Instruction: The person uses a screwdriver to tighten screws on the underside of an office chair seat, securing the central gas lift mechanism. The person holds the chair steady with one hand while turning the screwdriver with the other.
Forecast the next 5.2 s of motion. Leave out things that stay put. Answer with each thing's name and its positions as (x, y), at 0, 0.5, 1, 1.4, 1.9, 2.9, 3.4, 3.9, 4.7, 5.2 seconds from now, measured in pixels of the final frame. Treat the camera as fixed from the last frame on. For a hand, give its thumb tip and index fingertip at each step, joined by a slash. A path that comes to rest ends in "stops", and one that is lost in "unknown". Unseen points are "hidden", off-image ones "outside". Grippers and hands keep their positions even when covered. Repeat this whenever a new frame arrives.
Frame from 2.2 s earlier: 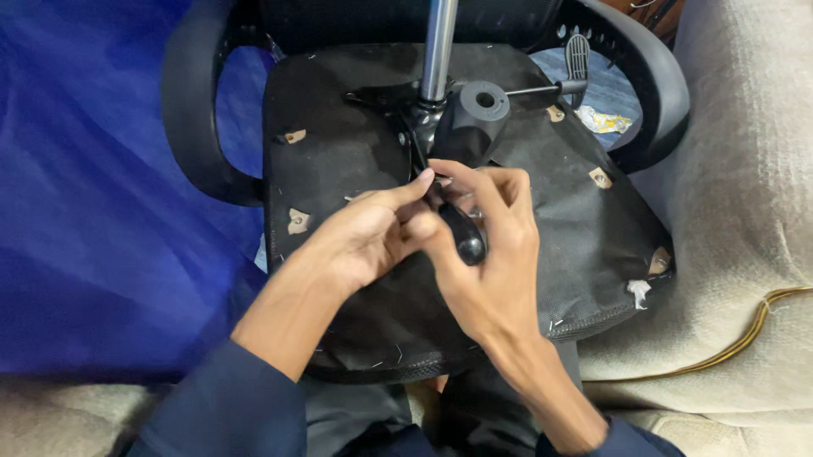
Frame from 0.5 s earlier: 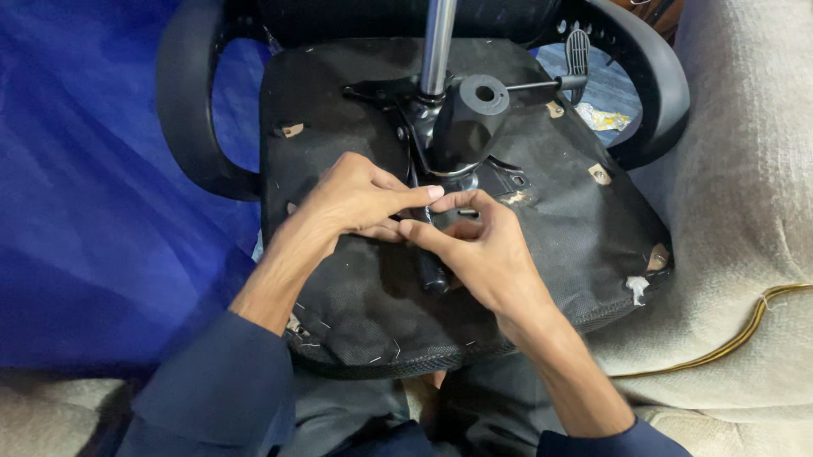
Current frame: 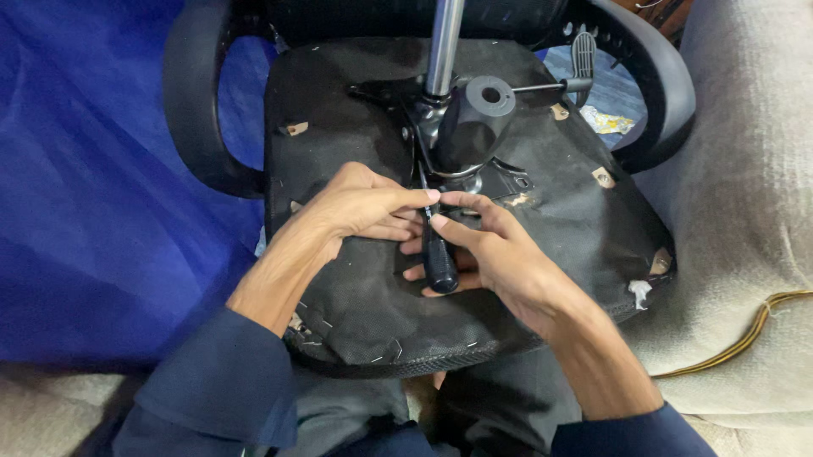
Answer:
black-handled screwdriver: (432, 236) (434, 246) (439, 218) (445, 138) (453, 106) (457, 106) (416, 125) (403, 138) (347, 161) (339, 177)
left hand: (427, 197)/(413, 209) (439, 214)/(417, 233) (437, 151)/(422, 185) (413, 95)/(424, 137) (407, 142)/(382, 103) (430, 146)/(389, 96) (406, 146)/(387, 111) (386, 149)/(379, 103) (380, 145)/(380, 122) (379, 141)/(383, 112)
right hand: (442, 216)/(430, 210) (405, 259)/(438, 213) (425, 188)/(426, 145) (414, 154)/(428, 108) (420, 112)/(441, 107) (425, 116)/(446, 96) (389, 134)/(411, 89) (380, 149)/(397, 95) (348, 181)/(351, 128) (345, 202)/(323, 149)

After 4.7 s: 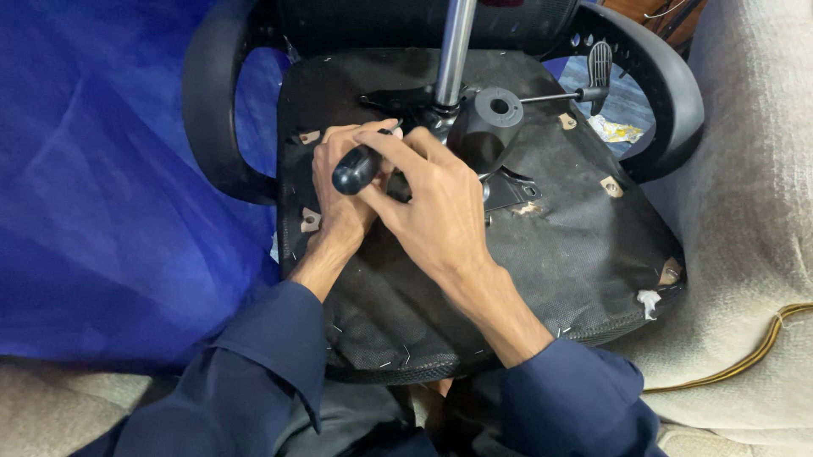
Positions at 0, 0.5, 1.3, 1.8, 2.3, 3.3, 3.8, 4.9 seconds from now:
black-handled screwdriver: (361, 165) (354, 180) (331, 153) (315, 132) (318, 139) (326, 145) stops
left hand: (392, 151)/(392, 128) (391, 146)/(395, 118) (382, 151)/(368, 155) (367, 140)/(361, 126) (361, 154)/(361, 164) (352, 152)/(348, 143) (359, 147)/(354, 141) (353, 146)/(349, 141)
right hand: (362, 184)/(366, 133) (359, 204)/(340, 153) (322, 170)/(319, 112) (333, 153)/(313, 103) (334, 153)/(314, 107) (323, 170)/(317, 118) (334, 161)/(330, 115) (324, 165)/(318, 117)

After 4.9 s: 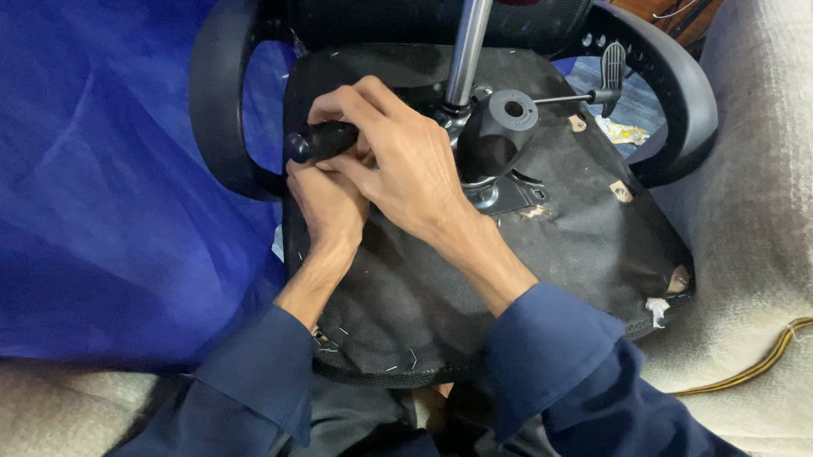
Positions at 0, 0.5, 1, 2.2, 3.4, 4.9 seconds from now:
left hand: (356, 143)/(352, 138) (365, 148)/(357, 144) (370, 152)/(357, 140) (362, 151)/(354, 141) (327, 151)/(340, 135) (366, 153)/(354, 139)
right hand: (326, 165)/(321, 114) (327, 164)/(323, 117) (333, 176)/(313, 126) (330, 172)/(337, 116) (330, 191)/(319, 125) (334, 185)/(323, 120)

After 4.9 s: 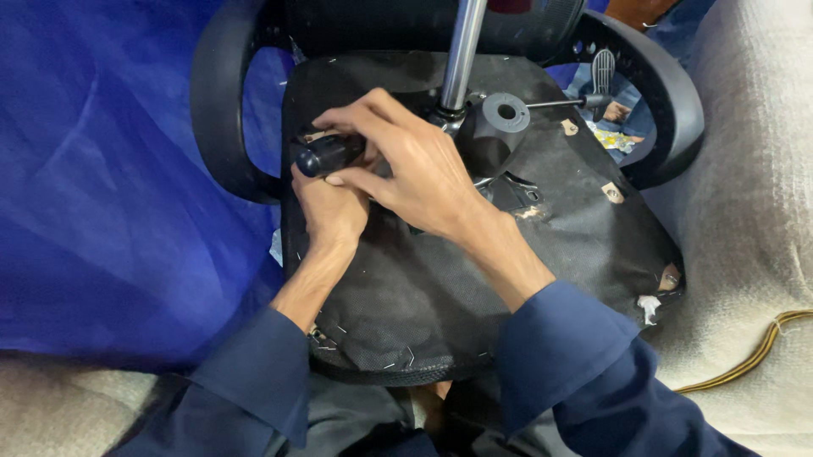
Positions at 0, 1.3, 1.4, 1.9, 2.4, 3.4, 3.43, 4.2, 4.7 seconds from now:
left hand: (365, 155)/(353, 141) (370, 151)/(371, 146) (367, 155)/(369, 146) (361, 149)/(349, 136) (363, 151)/(345, 138) (371, 152)/(358, 143) (365, 151)/(354, 140) (364, 152)/(360, 143) (367, 154)/(364, 145)
right hand: (335, 185)/(324, 122) (347, 166)/(326, 127) (346, 165)/(325, 124) (331, 177)/(329, 117) (333, 175)/(327, 115) (326, 192)/(316, 111) (327, 187)/(313, 116) (333, 172)/(338, 119) (334, 173)/(331, 128)

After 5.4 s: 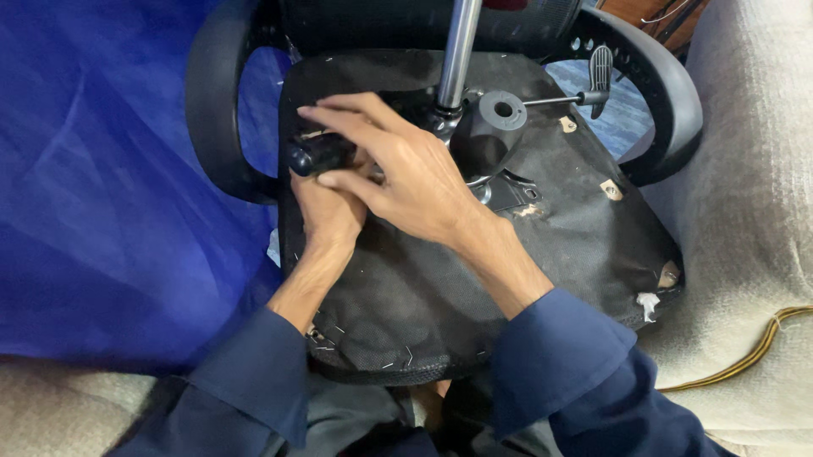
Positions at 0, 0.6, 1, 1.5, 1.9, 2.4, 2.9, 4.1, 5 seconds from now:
left hand: (354, 147)/(351, 131) (364, 156)/(358, 135) (321, 138)/(349, 130) (337, 149)/(347, 135) (359, 148)/(348, 127) (338, 151)/(340, 131) (365, 152)/(356, 130) (364, 146)/(362, 139) (371, 147)/(370, 119)
right hand: (333, 192)/(320, 124) (327, 172)/(301, 127) (321, 185)/(294, 127) (319, 188)/(300, 132) (327, 188)/(306, 126) (335, 186)/(303, 119) (326, 179)/(299, 124) (326, 176)/(335, 121) (339, 173)/(332, 122)

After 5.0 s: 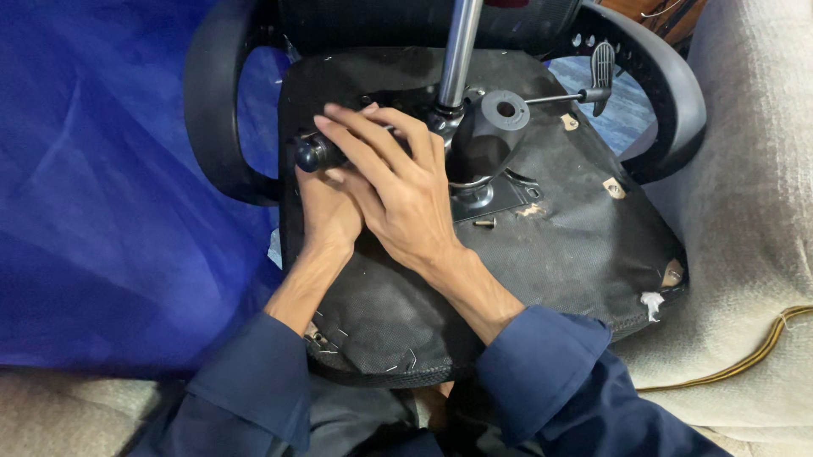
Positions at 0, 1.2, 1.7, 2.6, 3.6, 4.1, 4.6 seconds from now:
left hand: (370, 149)/(368, 121) (354, 152)/(344, 141) (359, 159)/(342, 148) (352, 160)/(345, 157) (355, 161)/(345, 146) (354, 159)/(342, 150) (347, 151)/(352, 127)
right hand: (337, 176)/(329, 125) (324, 177)/(316, 128) (324, 184)/(323, 124) (321, 186)/(323, 138) (324, 188)/(319, 129) (326, 183)/(335, 134) (327, 183)/(345, 142)

